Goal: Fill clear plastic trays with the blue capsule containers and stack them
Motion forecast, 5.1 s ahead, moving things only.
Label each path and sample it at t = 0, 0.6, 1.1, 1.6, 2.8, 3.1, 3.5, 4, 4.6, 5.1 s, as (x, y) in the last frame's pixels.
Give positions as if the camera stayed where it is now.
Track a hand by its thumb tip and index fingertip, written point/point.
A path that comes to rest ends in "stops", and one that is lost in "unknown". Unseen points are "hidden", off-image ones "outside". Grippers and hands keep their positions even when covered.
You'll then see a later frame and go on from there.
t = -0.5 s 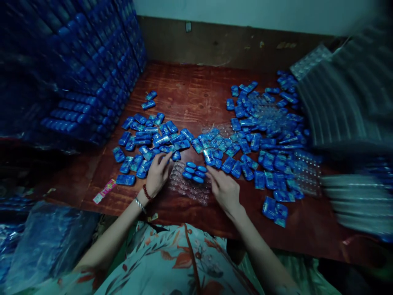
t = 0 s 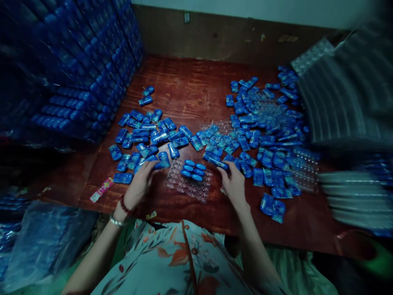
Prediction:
blue capsule container: (161, 165) (174, 169) (185, 173) (181, 179) stops
blue capsule container: (218, 163) (195, 184) (195, 177) (193, 181) stops
blue capsule container: (164, 158) (164, 158) (164, 158) (165, 157) (182, 185) stops
blue capsule container: hidden (211, 157) (211, 157) (209, 158) (193, 187) stops
blue capsule container: hidden hidden hidden hidden hidden (152, 164) (158, 163) hidden hidden (180, 194)
blue capsule container: (226, 163) (226, 163) (226, 163) (226, 163) (226, 163) (225, 165) (221, 171) (237, 190) (251, 199) (193, 197)
left hand: (157, 168)/(161, 161) (176, 186)/(186, 181) (183, 188)/(189, 181) (167, 160)/(163, 149) (178, 193)/(187, 187) (156, 171)/(155, 160) (162, 167)/(157, 158) (214, 176)/(221, 171) (227, 195)/(235, 190) (171, 201)/(179, 195)
right hand: (219, 167)/(219, 163) (204, 191)/(195, 182) (195, 188)/(190, 179) (211, 159)/(214, 156) (194, 194)/(188, 185) (220, 176)/(223, 167) (219, 178)/(222, 167) (236, 194)/(237, 189) (253, 203)/(257, 199) (201, 203)/(193, 197)

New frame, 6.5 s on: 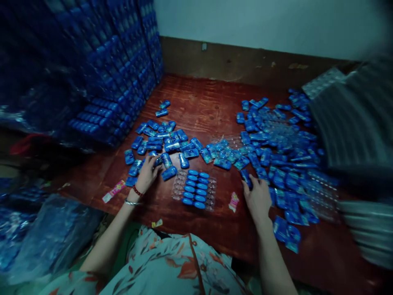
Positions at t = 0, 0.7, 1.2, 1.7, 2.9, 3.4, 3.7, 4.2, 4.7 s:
blue capsule container: (158, 161) (163, 160) (159, 169) (179, 171) stops
blue capsule container: (246, 178) (222, 182) (217, 184) (214, 179) (209, 177) (189, 177) stops
blue capsule container: hidden hidden hidden hidden (182, 160) (181, 160) (160, 174) (167, 172) (160, 189)
blue capsule container: hidden hidden hidden hidden (221, 163) (218, 165) (222, 197) (208, 188) (192, 191)
left hand: (159, 164)/(161, 156) (165, 157)/(162, 154) (160, 174)/(159, 164) (175, 174)/(180, 168) (177, 169)/(182, 166) (180, 158)/(182, 156) (160, 179)/(160, 173) (168, 177)/(165, 172) (152, 195)/(161, 185)
right hand: (243, 180)/(247, 175) (226, 186)/(225, 180) (218, 188)/(219, 179) (219, 184)/(220, 183) (209, 180)/(209, 176) (219, 168)/(219, 162) (225, 198)/(222, 191) (212, 192)/(204, 186) (197, 195)/(189, 191)

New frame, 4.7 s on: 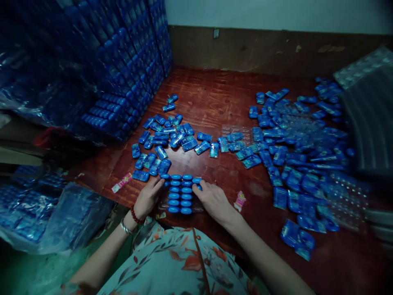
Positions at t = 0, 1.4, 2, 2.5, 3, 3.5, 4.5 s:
blue capsule container: (165, 183) (158, 178) (162, 169) stops
blue capsule container: (197, 187) (185, 180) (186, 176) stops
blue capsule container: hidden hidden (170, 155) (169, 152) (160, 173) stops
blue capsule container: (202, 147) (202, 147) (202, 147) (206, 146) (201, 183) (197, 180) (199, 177)
left hand: (158, 188)/(167, 179) (156, 182)/(164, 179) (160, 171)/(164, 164) (172, 152)/(172, 146) (157, 177)/(160, 172) (161, 178)/(170, 176) (149, 179)/(152, 169)
right hand: (202, 191)/(194, 186) (196, 182)/(192, 178) (206, 167)/(202, 163) (206, 149)/(207, 146) (208, 188)/(203, 182) (201, 184)/(195, 187) (190, 171)/(185, 167)

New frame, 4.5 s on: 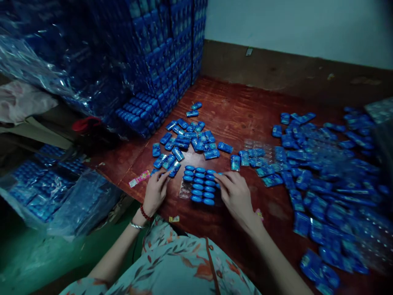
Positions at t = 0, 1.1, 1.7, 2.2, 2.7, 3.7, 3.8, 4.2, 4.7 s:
blue capsule container: (157, 174) (187, 184) (187, 186) (188, 182) stops
blue capsule container: hidden (230, 197) (219, 194) hidden hidden (220, 192) stops
blue capsule container: hidden (169, 160) (169, 160) (170, 156) (161, 170) (186, 192) (186, 190) (186, 186) (186, 186)
blue capsule container: hidden hidden (178, 154) (178, 154) (173, 145) (218, 200) stops
blue capsule container: hidden hidden hidden hidden hidden (162, 160) (162, 160) (162, 160) (164, 178)
left hand: (168, 180)/(172, 171) (181, 187)/(187, 183) (184, 192)/(188, 192) (171, 161)/(170, 152) (163, 171)/(161, 166) (179, 198)/(187, 194) (182, 195)/(188, 191) (164, 172)/(165, 164) (162, 181)/(161, 177)
right hand: (214, 179)/(208, 174) (235, 202)/(235, 195) (221, 198)/(211, 191) (204, 166)/(198, 163) (177, 149)/(177, 144) (226, 206)/(217, 200) (222, 203)/(215, 201) (230, 197)/(225, 186) (229, 168)/(235, 161)

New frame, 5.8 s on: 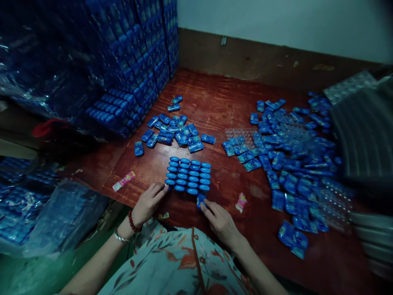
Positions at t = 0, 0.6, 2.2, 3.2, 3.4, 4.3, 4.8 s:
clear plastic tray: (188, 177) (192, 179) (89, 106) (88, 93) stops
clear plastic tray: (239, 140) (239, 140) (239, 140) (239, 140) (239, 140) (234, 152) (222, 165)
blue capsule container: hidden hidden hidden (194, 152) (194, 152) (194, 152) (215, 196)
bunch of blue capsule containers: (174, 133) (174, 133) (174, 133) (169, 137) (171, 148) (172, 149) (169, 147)
left hand: (162, 195)/(172, 187) (164, 187)/(173, 185) (78, 121)/(57, 118) (161, 130)/(156, 124) (165, 139)/(163, 132) (186, 175)/(196, 172) (210, 201)/(225, 197)
right hand: (209, 213)/(198, 205) (208, 204)/(200, 194) (91, 79)/(91, 70) (169, 115)/(170, 108) (170, 132)/(169, 125) (239, 159)/(236, 157) (229, 181)/(220, 172)

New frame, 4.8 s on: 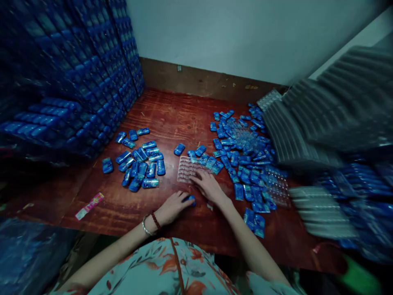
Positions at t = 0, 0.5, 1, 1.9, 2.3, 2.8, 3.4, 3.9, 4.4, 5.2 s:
clear plastic tray: (192, 170) (181, 183) (177, 189) stops
blue capsule container: (190, 201) (150, 202) (147, 206) stops
blue capsule container: hidden hidden hidden hidden (207, 180) (198, 181) (187, 181) (185, 179) (182, 177) (181, 172)
blue capsule container: (150, 183) (150, 183) (150, 183) (150, 183) (150, 183) (148, 178) (176, 178) hidden hidden hidden
left hand: (184, 206)/(196, 199) (150, 207)/(149, 190) (144, 186)/(146, 183) (139, 188)/(146, 182) (137, 193)/(143, 184) (147, 181)/(151, 176) (174, 179)/(176, 180) (174, 176)/(177, 178) (171, 176)/(174, 178) (171, 173)/(177, 168)
right hand: (199, 184)/(191, 177) (181, 205)/(171, 198) (175, 205)/(170, 193) unknown

